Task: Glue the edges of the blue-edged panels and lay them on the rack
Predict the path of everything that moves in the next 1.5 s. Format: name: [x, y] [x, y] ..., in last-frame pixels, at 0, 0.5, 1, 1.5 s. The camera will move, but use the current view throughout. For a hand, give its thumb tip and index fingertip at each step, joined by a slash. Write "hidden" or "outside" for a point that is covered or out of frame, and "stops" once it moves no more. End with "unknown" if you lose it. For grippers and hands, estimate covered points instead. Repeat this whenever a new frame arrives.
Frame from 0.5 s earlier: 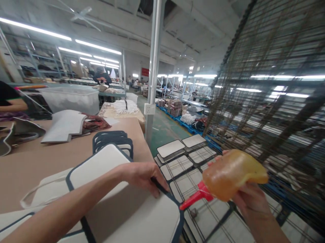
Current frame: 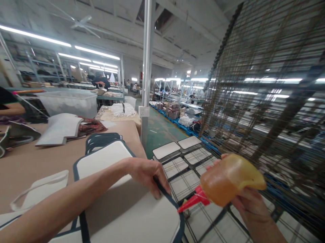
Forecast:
white panel with blue edging: [123, 197] [118, 197] [110, 199] [103, 199]
glue bottle with red nozzle: [227, 181] [235, 182] [226, 181] [220, 181]
left hand: [166, 205]/[175, 199] [161, 191]/[168, 187] [156, 183]/[162, 182] [148, 176]/[156, 175]
right hand: [233, 181]/[226, 159] [234, 189]/[234, 166] [227, 181]/[233, 161] [218, 183]/[223, 163]

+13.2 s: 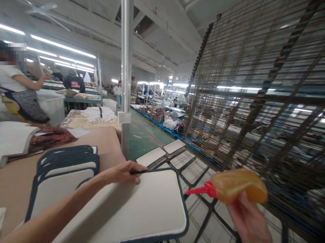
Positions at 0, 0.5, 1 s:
white panel with blue edging: [133, 201] [117, 216] [112, 214]
glue bottle with red nozzle: [235, 186] [222, 182] [223, 187]
right hand: [240, 187]/[236, 175] [228, 185]/[221, 166] [225, 190]/[216, 168]

